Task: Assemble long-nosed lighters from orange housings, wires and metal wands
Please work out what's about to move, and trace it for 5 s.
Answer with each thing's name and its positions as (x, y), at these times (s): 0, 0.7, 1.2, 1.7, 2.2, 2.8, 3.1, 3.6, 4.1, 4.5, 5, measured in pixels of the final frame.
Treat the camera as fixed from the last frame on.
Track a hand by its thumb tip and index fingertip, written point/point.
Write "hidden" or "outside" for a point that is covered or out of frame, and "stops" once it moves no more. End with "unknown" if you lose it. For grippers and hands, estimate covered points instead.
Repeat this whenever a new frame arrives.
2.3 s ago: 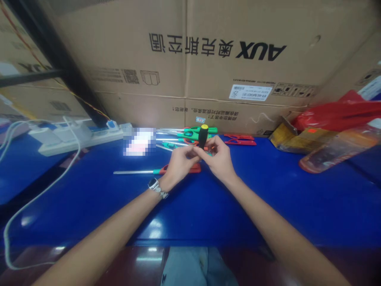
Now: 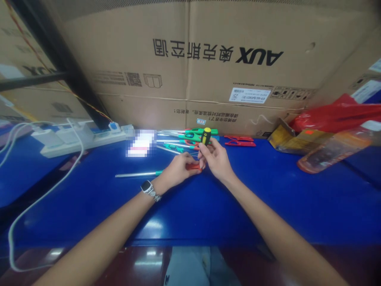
black and yellow screwdriver: (205, 142) (202, 141) (208, 140) (207, 142) (217, 134) (213, 175) stops
orange long-nosed lighter: (164, 172) (165, 171) (165, 171) (164, 171) (164, 170) (165, 164) (184, 142) (192, 129) (194, 127) (189, 128) (189, 128)
left hand: (201, 171)/(200, 167) (201, 170)/(201, 167) (202, 171)/(200, 166) (201, 171)/(200, 167) (201, 172)/(200, 162) (173, 169)/(180, 158) (189, 144)/(196, 135) (185, 129)/(192, 128) (208, 135)/(211, 135) (232, 143)/(235, 139) (234, 136)/(235, 139)
right hand: (197, 145)/(203, 145) (197, 148)/(200, 151) (203, 146)/(201, 148) (198, 148)/(201, 146) (206, 140)/(216, 147) (207, 174)/(211, 169) (208, 150)/(205, 141) (214, 131)/(210, 123) (241, 144)/(235, 139) (245, 148)/(242, 137) (250, 143)/(245, 141)

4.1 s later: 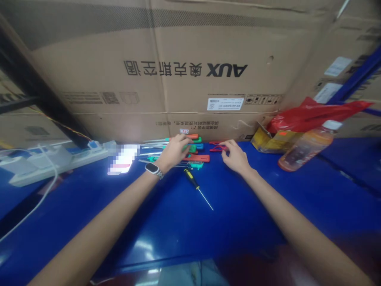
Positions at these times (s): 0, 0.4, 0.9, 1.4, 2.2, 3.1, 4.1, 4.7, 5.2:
red lighter housing half: (220, 149) (225, 148) (229, 145) (173, 175) (164, 179) stops
red lighter housing half: (220, 144) (226, 143) (229, 143) (173, 172) (175, 153) (178, 147) (175, 156) stops
metal wand with wires: (155, 164) (155, 164) (155, 164) (155, 164) hidden hidden (162, 160) (150, 157) (151, 172)
left hand: (190, 146)/(194, 145) (217, 150)/(219, 146) (218, 143)/(219, 145) (164, 178)/(169, 174) (165, 154)/(169, 151) (167, 150)/(171, 151) (161, 159)/(166, 157) (153, 161)/(156, 158) (153, 175)/(157, 173)
right hand: (223, 151)/(218, 146) (229, 154)/(226, 142) (233, 148)/(229, 146) (182, 175)/(178, 173) (189, 153)/(182, 148) (186, 154)/(185, 153) (189, 165)/(185, 160) (177, 159)/(173, 156) (176, 173)/(173, 172)

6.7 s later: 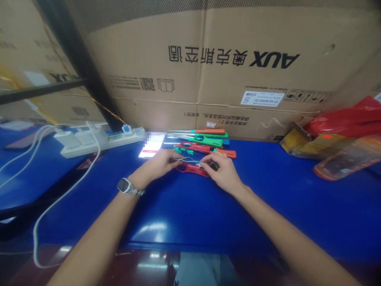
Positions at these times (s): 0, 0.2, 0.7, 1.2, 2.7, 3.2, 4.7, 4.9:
left hand: (181, 162)/(186, 165) (186, 164)/(185, 165) (184, 162)/(183, 164) (185, 161)/(186, 161) (187, 160)/(190, 161) (185, 156)/(187, 157) (183, 164)/(184, 165) (182, 164)/(184, 164)
right hand: (201, 163)/(201, 165) (200, 164)/(201, 166) (202, 164)/(202, 168) (196, 161)/(194, 167) (201, 164)/(199, 161) (200, 170)/(202, 170) (197, 171)/(196, 170) (196, 171)/(196, 170)

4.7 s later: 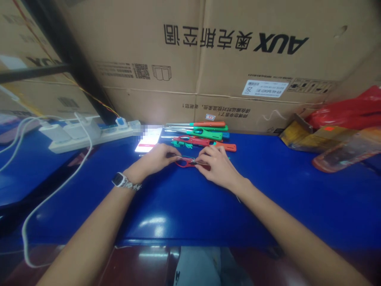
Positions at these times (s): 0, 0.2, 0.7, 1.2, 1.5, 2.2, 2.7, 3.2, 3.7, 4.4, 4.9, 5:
metal wand with wires: (178, 158) (178, 158) (177, 160) (147, 158) (147, 158) (148, 158) (149, 158) (143, 158) stops
small green plastic trigger: (189, 145) (189, 145) (189, 145) (189, 145) (189, 145) (189, 145) (189, 145) (188, 145) (186, 144) (193, 155) (187, 159) (187, 160)
left hand: (181, 158)/(183, 159) (180, 158)/(183, 158) (181, 161)/(184, 161) (185, 162)/(188, 162) (185, 162)/(188, 163) (191, 163)/(190, 165) (189, 167)/(190, 169) (173, 150)/(179, 149) (183, 149)/(187, 140) (190, 155)/(192, 153) (183, 157)/(185, 157) (184, 159)/(186, 159)
right hand: (197, 165)/(195, 164) (196, 165)/(195, 165) (194, 164)/(194, 165) (198, 167)/(192, 166) (199, 167)/(192, 166) (201, 166)/(190, 164) (201, 169)/(195, 166) (194, 147)/(192, 147) (187, 146)/(190, 146) (193, 153)/(194, 154) (198, 161)/(195, 160) (198, 162)/(195, 161)

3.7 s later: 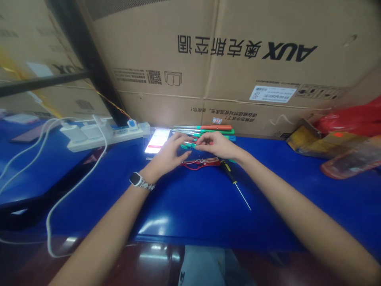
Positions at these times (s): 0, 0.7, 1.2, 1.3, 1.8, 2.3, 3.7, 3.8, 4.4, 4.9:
metal wand with wires: (151, 158) (151, 158) (151, 158) (151, 158) (151, 158) (151, 158) (152, 165) (152, 166) (151, 169) (154, 164)
small green plastic trigger: (193, 146) (201, 157) (195, 161) stops
left hand: (191, 151)/(195, 142) (198, 157)/(199, 155) (191, 159)/(193, 159) (191, 160)/(193, 161) (191, 161)/(194, 162) (189, 161)/(192, 161) (193, 163)/(194, 162) (194, 167)/(194, 162) (192, 165)/(192, 167) (190, 162)/(190, 166)
right hand: (195, 148)/(197, 148) (202, 155)/(201, 156) (205, 162)/(201, 161) (205, 163)/(201, 162) (204, 165)/(202, 164) (204, 165)/(202, 164) (197, 164)/(197, 160) (198, 165)/(197, 164) (200, 164)/(200, 164) (201, 163)/(200, 163)

